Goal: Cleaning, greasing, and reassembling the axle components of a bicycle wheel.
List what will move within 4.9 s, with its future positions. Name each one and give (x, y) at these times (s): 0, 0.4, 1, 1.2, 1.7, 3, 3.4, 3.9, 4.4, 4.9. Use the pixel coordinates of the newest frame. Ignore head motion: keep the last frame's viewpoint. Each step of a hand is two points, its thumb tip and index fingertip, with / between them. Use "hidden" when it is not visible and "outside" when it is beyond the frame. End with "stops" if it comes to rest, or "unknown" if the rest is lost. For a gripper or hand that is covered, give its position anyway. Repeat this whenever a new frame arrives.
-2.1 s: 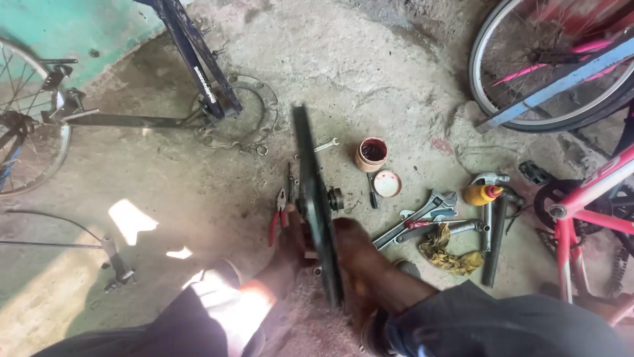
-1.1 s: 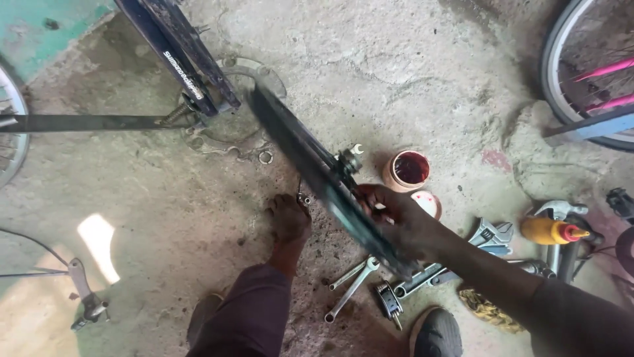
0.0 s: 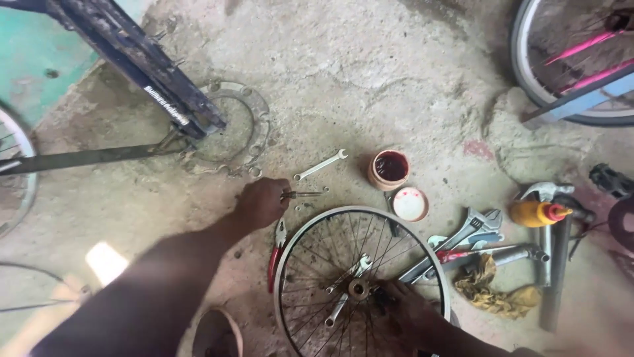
spoked bicycle wheel without tire: (360, 290) (363, 305) (363, 305) (363, 305) (363, 305) (363, 305) (363, 305) (363, 305) (359, 296) (340, 290)
threaded steel axle: (289, 195) (327, 194) (371, 221) (380, 227) (317, 274) outside (300, 270) (308, 259) (265, 275) (251, 270)
small metal axle nut: hidden hidden hidden (398, 243) (464, 243) (333, 337) (412, 270) hidden hidden hidden
left hand: (285, 199)/(285, 197) (324, 201)/(325, 191) (384, 229)/(382, 227) (393, 237)/(392, 236) (317, 261)/(321, 248) outside/(282, 348) (319, 271)/(324, 274) (312, 225)/(319, 236) (268, 267)/(269, 271) (250, 268)/(255, 271)
right hand: (390, 322)/(380, 301) (407, 282)/(404, 280) (402, 246)/(394, 236) (405, 245)/(401, 243) (443, 259)/(435, 228) outside/(348, 328) (401, 279)/(394, 250) (364, 235)/(364, 235) (370, 318)/(375, 271) (354, 298)/(356, 264)

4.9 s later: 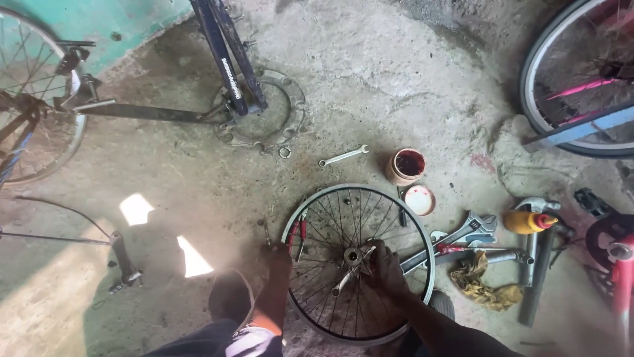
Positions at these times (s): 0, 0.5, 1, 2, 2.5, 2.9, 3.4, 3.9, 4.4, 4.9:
spoked bicycle wheel without tire: (356, 261) (402, 194) (313, 191) (315, 175) stops
threaded steel axle: (269, 241) (280, 232) (212, 232) (338, 261) (302, 261) (361, 264) (351, 259) (332, 199) stops
flat dark cone wrench: hidden hidden hidden hidden hidden hidden (466, 266) (353, 231) (344, 221) (345, 219)
left hand: (265, 241)/(269, 245) (282, 233)/(287, 241) (212, 222)/(220, 230) (339, 264)/(336, 271) (309, 259)/(309, 269) (366, 265)/(364, 269) (360, 259)/(356, 255) (328, 206)/(336, 207) (326, 202)/(337, 199) (325, 206)/(331, 197)
right hand: (363, 273)/(369, 242) (395, 222)/(420, 206) (311, 201)/(328, 191) (389, 256)/(389, 257) (366, 257)/(381, 254) (456, 265)/(461, 284) (438, 255)/(440, 270) (359, 247)/(358, 243) (350, 233)/(346, 235) (349, 230)/(345, 233)

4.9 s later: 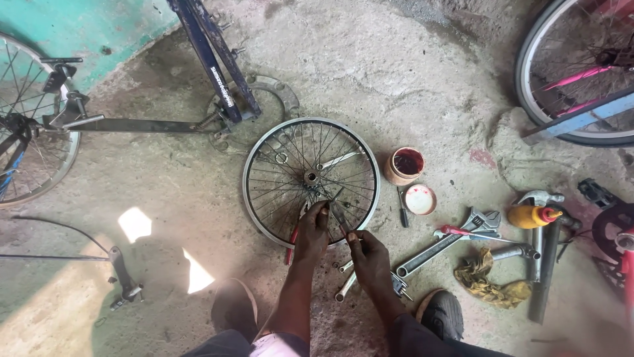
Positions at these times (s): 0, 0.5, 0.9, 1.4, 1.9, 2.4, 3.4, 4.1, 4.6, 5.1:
threaded steel axle: (330, 203) (329, 204) (329, 202) (327, 207) (342, 209) (318, 214) (311, 219) (327, 189) (360, 153) (377, 158)
flat dark cone wrench: (344, 225) (342, 227) (345, 225) (311, 246) (346, 257) (330, 250) (337, 255) (344, 244) (343, 176) (363, 200)
silver combination wrench: (338, 160) (338, 160) (338, 160) (338, 160) (338, 160) (338, 160) (345, 167) (367, 128) (439, 160) (439, 242)
left hand: (323, 213)/(329, 203) (320, 214)/(327, 204) (321, 206)/(323, 199) (306, 202)/(325, 206) (341, 203)/(356, 201) (303, 206)/(322, 209) (304, 224)/(319, 223) (323, 194)/(323, 190) (348, 159)/(359, 153) (369, 183)/(374, 132)
right hand: (349, 237)/(345, 240) (347, 238)/(343, 243) (346, 230)/(344, 236) (376, 225)/(360, 227) (367, 220)/(355, 223) (368, 194)/(364, 197) (345, 166)/(347, 160) (365, 138)/(354, 139) (412, 128)/(383, 175) (401, 226)/(385, 245)

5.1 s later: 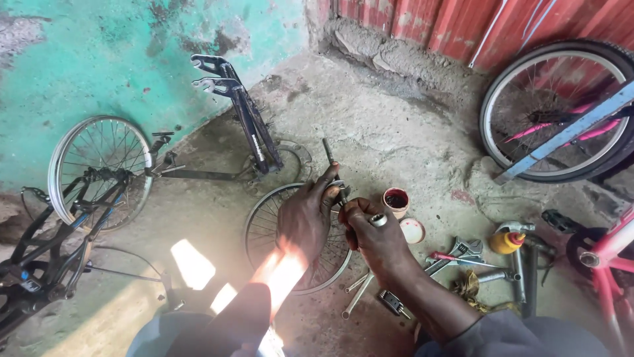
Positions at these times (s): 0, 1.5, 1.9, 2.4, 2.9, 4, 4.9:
threaded steel axle: (336, 177) (324, 215) (325, 194) (336, 200) (340, 237) (333, 188) (339, 192)
flat dark cone wrench: (331, 198) (313, 258) (315, 242) (316, 236) (327, 256) hidden (311, 228)
silver combination wrench: (367, 216) (361, 230) (339, 205) (345, 201) (393, 192) (350, 185) (348, 198)
left hand: (331, 188)/(336, 165) (320, 212)/(336, 220) (319, 194)/(335, 197) (325, 192)/(347, 196) (335, 225)/(344, 242) (335, 205)/(346, 183) (332, 207)/(353, 190)
right hand: (350, 211)/(342, 221) (368, 246)/(365, 251) (355, 220)/(356, 239) (366, 216)/(364, 241) (415, 203)/(424, 217) (365, 202)/(345, 225) (362, 212)/(366, 244)

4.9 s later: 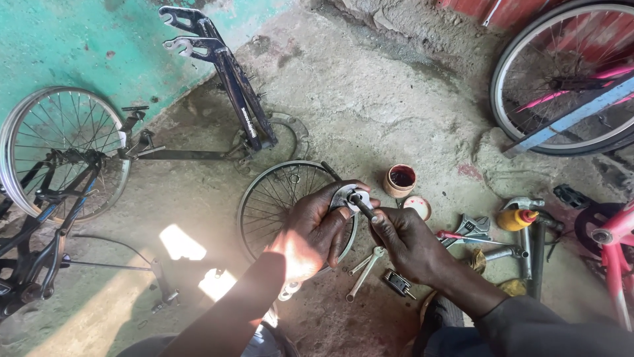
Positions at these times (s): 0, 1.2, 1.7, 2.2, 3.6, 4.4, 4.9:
threaded steel axle: (350, 192) (360, 205) (354, 204) (353, 199) (340, 179) (337, 196) (339, 213)
flat dark cone wrench: (317, 240) (336, 251) (321, 249) (319, 247) (319, 218) (320, 237) (327, 247)
silver combination wrench: (377, 220) (368, 248) (382, 228) (381, 211) (356, 225) (362, 224) (364, 234)
left hand: (342, 213)/(368, 189) (356, 226)/(375, 192) (342, 222)/(365, 198) (342, 206)/(358, 199) (323, 197)/(348, 169) (374, 213)/(356, 203) (369, 239)/(353, 225)
right hand: (376, 213)/(383, 251) (372, 228)/(360, 269) (375, 215)/(387, 258) (380, 206)/(391, 242) (353, 217)/(340, 240) (356, 230)/(362, 254) (357, 241)/(360, 263)

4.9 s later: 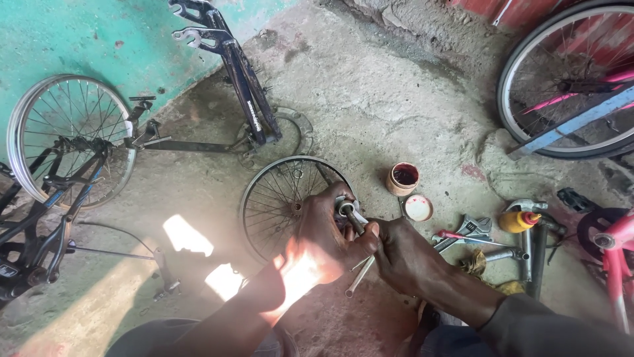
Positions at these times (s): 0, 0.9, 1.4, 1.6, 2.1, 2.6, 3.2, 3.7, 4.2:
threaded steel axle: (343, 205) (354, 194) (349, 174) (351, 174) (354, 179) (351, 176) (358, 196) (367, 166) (342, 165)
flat dark cone wrench: (330, 238) (319, 236) (342, 211) (343, 209) (338, 207) (323, 205) (335, 226) (348, 217) (312, 227)
silver combination wrench: (368, 228) (386, 208) (389, 194) (392, 194) (388, 198) (376, 200) (395, 205) (424, 204) (407, 200)
left hand: (372, 232)/(356, 218) (345, 207)/(358, 193) (344, 208)/(354, 155) (332, 209)/(358, 157) (344, 194)/(363, 168) (346, 195)/(357, 170) (345, 209)/(362, 190) (362, 198)/(378, 145) (330, 158)/(338, 144)
right hand: (360, 235)/(362, 257) (372, 211)/(367, 231) (374, 199)/(369, 220) (378, 199)/(374, 219) (401, 188)/(376, 219) (381, 201)/(379, 234) (393, 204)/(407, 216) (407, 190)/(393, 205) (391, 192)/(375, 212)

